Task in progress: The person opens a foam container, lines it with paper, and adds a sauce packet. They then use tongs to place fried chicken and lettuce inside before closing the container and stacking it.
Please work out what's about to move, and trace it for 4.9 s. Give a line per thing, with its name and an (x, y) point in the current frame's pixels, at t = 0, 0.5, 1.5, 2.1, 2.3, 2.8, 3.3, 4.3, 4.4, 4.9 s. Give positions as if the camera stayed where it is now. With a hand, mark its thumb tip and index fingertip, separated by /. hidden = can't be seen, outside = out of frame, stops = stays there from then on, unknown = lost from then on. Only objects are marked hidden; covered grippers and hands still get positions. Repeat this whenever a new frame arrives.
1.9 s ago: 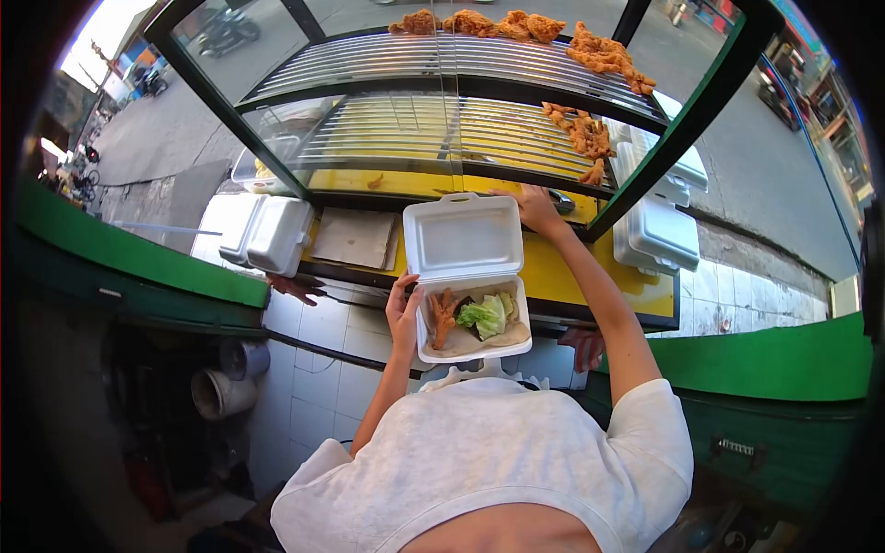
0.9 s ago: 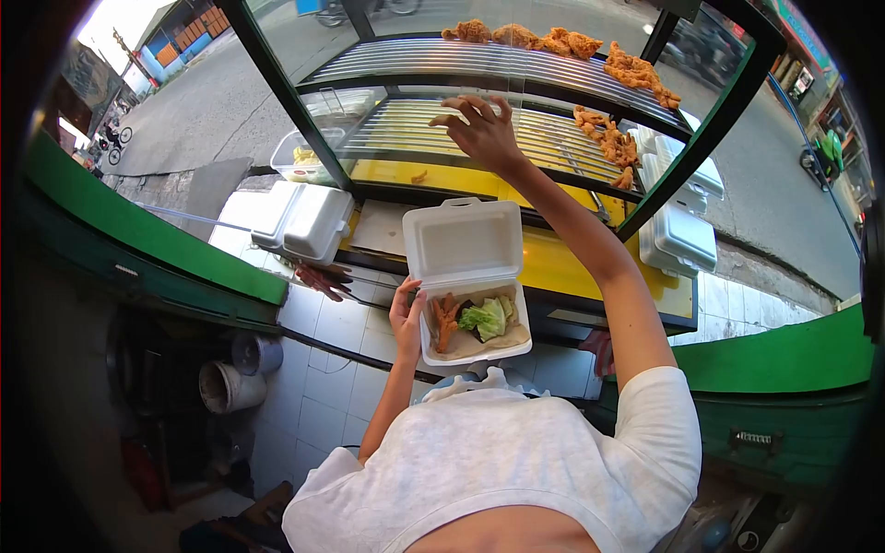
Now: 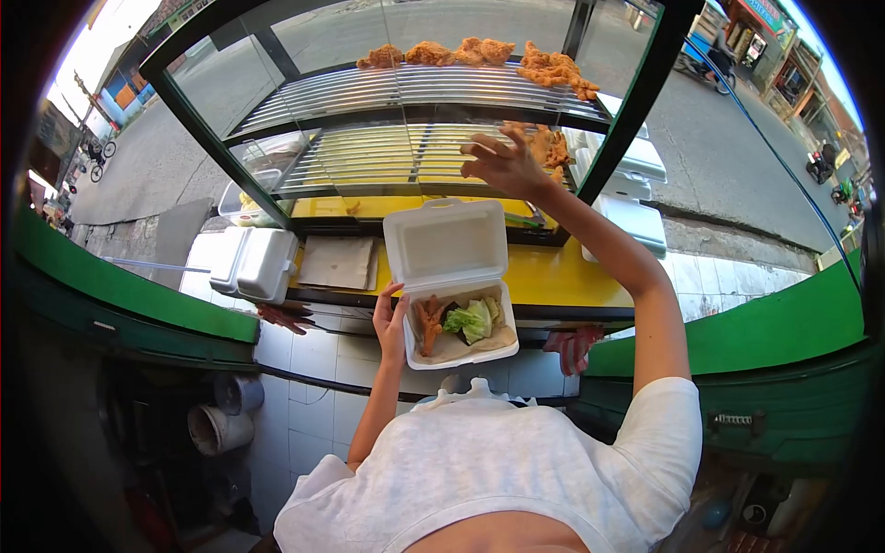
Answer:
white foam clamshell container: (451, 283) (484, 280) (477, 275) (480, 285) (479, 281) (506, 284) (575, 305) (605, 314) (606, 315) (616, 314)
sliding glass door panel: (477, 111) (501, 117) (491, 143) stops
left hand: (405, 296)/(402, 284) (433, 286)/(431, 274) (427, 256)/(428, 242) (477, 295)/(468, 263) (480, 300)/(467, 266) (494, 306)/(471, 258) (550, 321)/(538, 273) (581, 320)/(549, 301) (582, 323)/(551, 303) (593, 319)/(559, 301)
right hand: (472, 169)/(473, 172) (521, 171)/(519, 174) (492, 245)/(493, 240) (482, 333)/(483, 319) (504, 308)/(508, 292) (598, 281)/(621, 268) (637, 258)/(656, 235) (637, 260)/(635, 257) (639, 261)/(636, 258) (653, 264)/(652, 261)

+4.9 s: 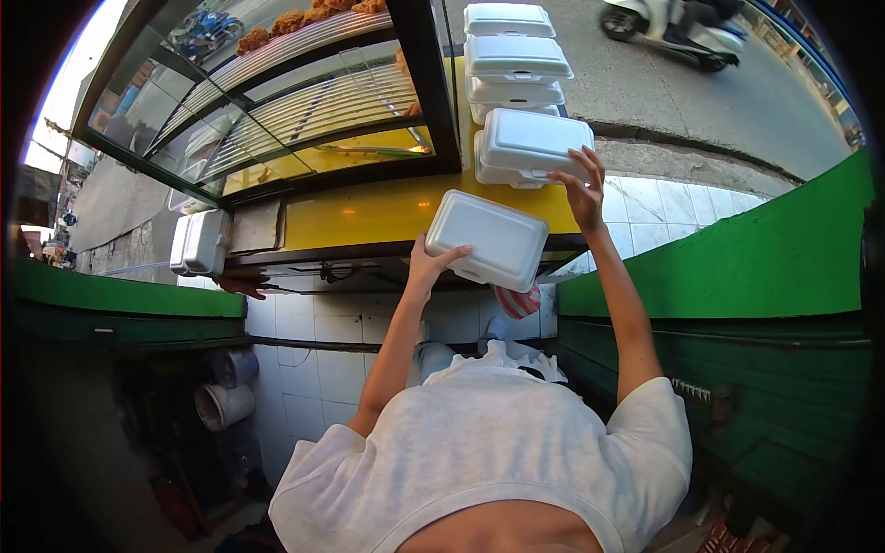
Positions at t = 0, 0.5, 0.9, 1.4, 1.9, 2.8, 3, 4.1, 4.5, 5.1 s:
white foam clamshell container: (488, 241) (521, 153) (527, 152) (524, 157) (517, 145) hidden hidden hidden hidden hidden
white foam clamshell container: (539, 142) (602, 102) (531, 109) (525, 117) (518, 122) stops
white foam clamshell container: (198, 243) (198, 243) (198, 243) (198, 243) (198, 243) (198, 243) (198, 243) (195, 244) (192, 236) (168, 217)
left hand: (470, 250)/(442, 233) (513, 163)/(472, 151) (511, 146)/(478, 142) (510, 156)/(480, 141) (401, 238)/(386, 223) (301, 400)/(298, 398) (226, 328)/(225, 324) (197, 276)/(171, 276) (193, 280)/(168, 274) (161, 273)/(141, 260)
right hand: (560, 177)/(551, 173) (620, 146)/(617, 141) (555, 146)/(552, 141) (551, 153)/(545, 148) (479, 256)/(463, 254) (268, 321)/(264, 318) (189, 279)/(178, 270) (188, 274)/(171, 255) (186, 255)/(172, 259) (161, 250)/(156, 231)

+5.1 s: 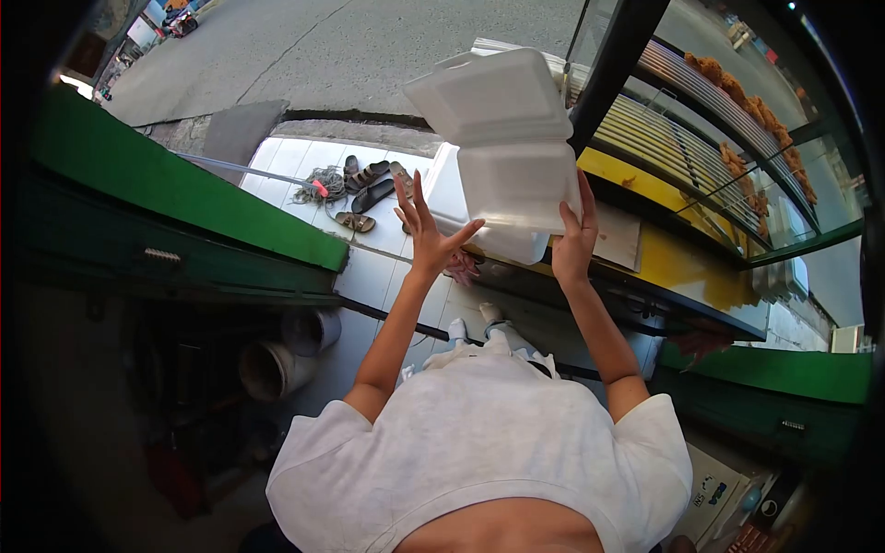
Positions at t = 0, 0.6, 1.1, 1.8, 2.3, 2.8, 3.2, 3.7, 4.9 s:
white foam clamshell container: (505, 140) (485, 176) (502, 177) (501, 183) (490, 179) (489, 180) (491, 179) (493, 175) (494, 160)
brown paper sheet: (613, 235) (613, 235) (613, 235) (613, 235) (613, 235) (613, 235) (603, 231) (601, 225) (495, 207)
left hand: (482, 226)/(415, 172) (456, 195)/(433, 157) (477, 190)/(454, 150) (478, 196)/(452, 158) (463, 192)/(439, 152) (459, 195)/(436, 155) (462, 195)/(437, 156) (457, 195)/(435, 152) (458, 184)/(436, 131)
right hand: (562, 203)/(573, 170) (590, 231)/(592, 217) (590, 247)/(587, 237) (587, 247)/(588, 245) (585, 253)/(586, 247) (574, 244)/(583, 238) (562, 240)/(576, 234) (601, 218)/(604, 223) (520, 206)/(532, 180)

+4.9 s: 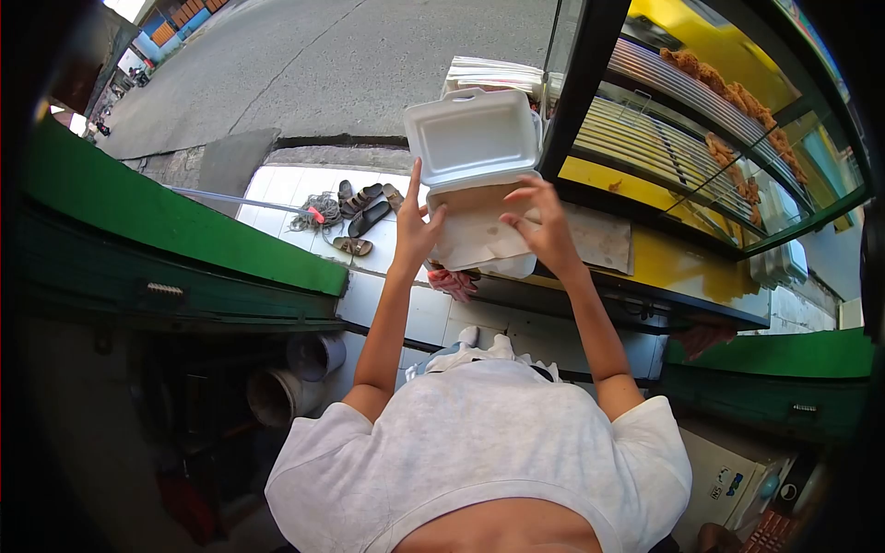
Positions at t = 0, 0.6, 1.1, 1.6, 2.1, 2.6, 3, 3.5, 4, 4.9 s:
white foam clamshell container: (477, 178) (488, 179) (492, 191) (487, 194) (483, 192) (485, 187) (489, 189) (446, 207) (373, 144) (377, 122)
brown paper sheet: (480, 225) (495, 227) (507, 239) (499, 242) (491, 240) (490, 232) (491, 237) (458, 253) (383, 178) (379, 152)
left hand: (442, 205)/(416, 156) (502, 243)/(513, 202) (496, 242)/(488, 214) (479, 219)/(471, 212) (464, 219)/(457, 216) (490, 248)/(487, 215) (470, 230)/(463, 194) (411, 240)/(380, 198) (343, 172)/(320, 139) (347, 146)/(331, 117)
right hand: (503, 222)/(513, 196) (526, 214)/(530, 198) (531, 229)/(533, 207) (527, 229)/(527, 207) (511, 237)/(518, 209) (517, 228)/(522, 203) (524, 226)/(529, 204) (487, 238)/(491, 214) (503, 142)/(494, 127) (465, 114)/(475, 103)

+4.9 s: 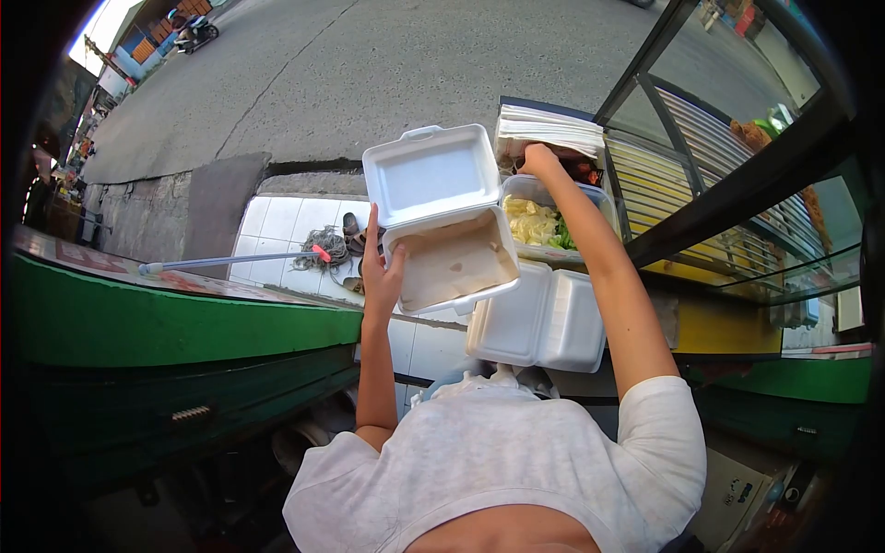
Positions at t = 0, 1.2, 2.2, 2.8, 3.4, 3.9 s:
white foam clamshell container: (441, 217) (454, 213) (642, 358) (712, 416) (750, 382) (745, 361)
brown paper sheet: (451, 261) (464, 258) (638, 395) (695, 446) (736, 408) (734, 388)
small clear sauce cup: hidden (515, 190) (665, 392) (714, 443) (748, 403) (745, 385)
left hand: (404, 250)/(375, 206) (412, 242)/(389, 193) (598, 391)/(591, 357) (674, 430)/(692, 401) (731, 382)/(751, 355) (724, 366)/(739, 337)
right hand: (518, 175)/(527, 160) (524, 212)/(505, 170) (659, 427)/(669, 397) (709, 447)/(722, 435) (738, 411)/(748, 404) (813, 316)/(817, 304)

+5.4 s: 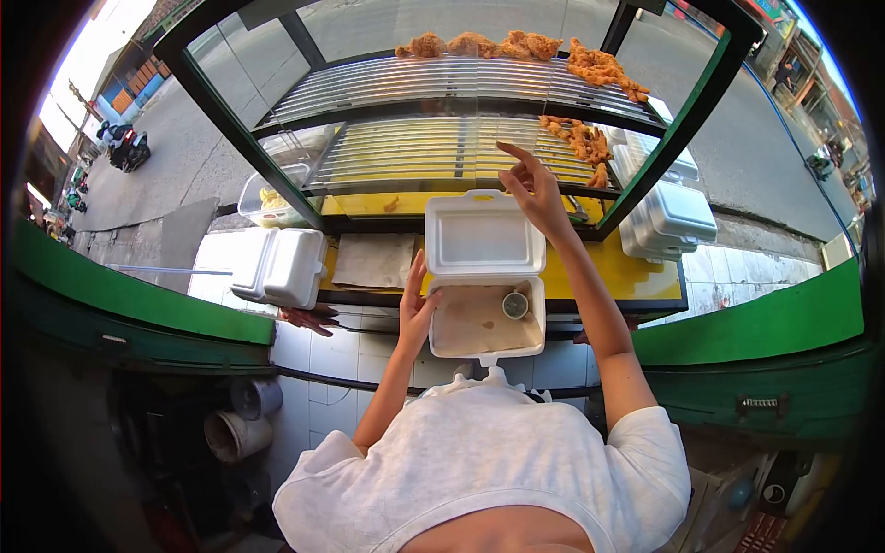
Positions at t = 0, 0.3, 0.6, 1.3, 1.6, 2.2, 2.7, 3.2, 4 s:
white foam clamshell container: (485, 276) (470, 275) (464, 274) (450, 273) (455, 275) (464, 280) (469, 284) (467, 289) (486, 289)
brown paper sheet: (484, 318) (469, 316) (465, 316) (454, 314) (461, 316) (467, 322) (474, 326) (473, 331) (486, 330)
small clear sauce cup: (514, 304) (500, 303) (494, 302) (481, 298) (488, 298) (495, 306) (500, 310) (499, 314) (515, 316)
metal tongs with green handle: (570, 210) (570, 210) (570, 210) (570, 210) (545, 204) (560, 244) (566, 256) (564, 257) (576, 152)
sliding glass door panel: (546, 118) (486, 115) (394, 117) (379, 113) stops
right hand: (502, 175)/(500, 147) (461, 177)/(459, 147) (442, 180)/(442, 145) (545, 221)/(552, 210) (540, 213)/(555, 205) (560, 267)/(576, 268) (550, 277)/(585, 248) (548, 274)/(578, 233) (571, 176)/(594, 166)

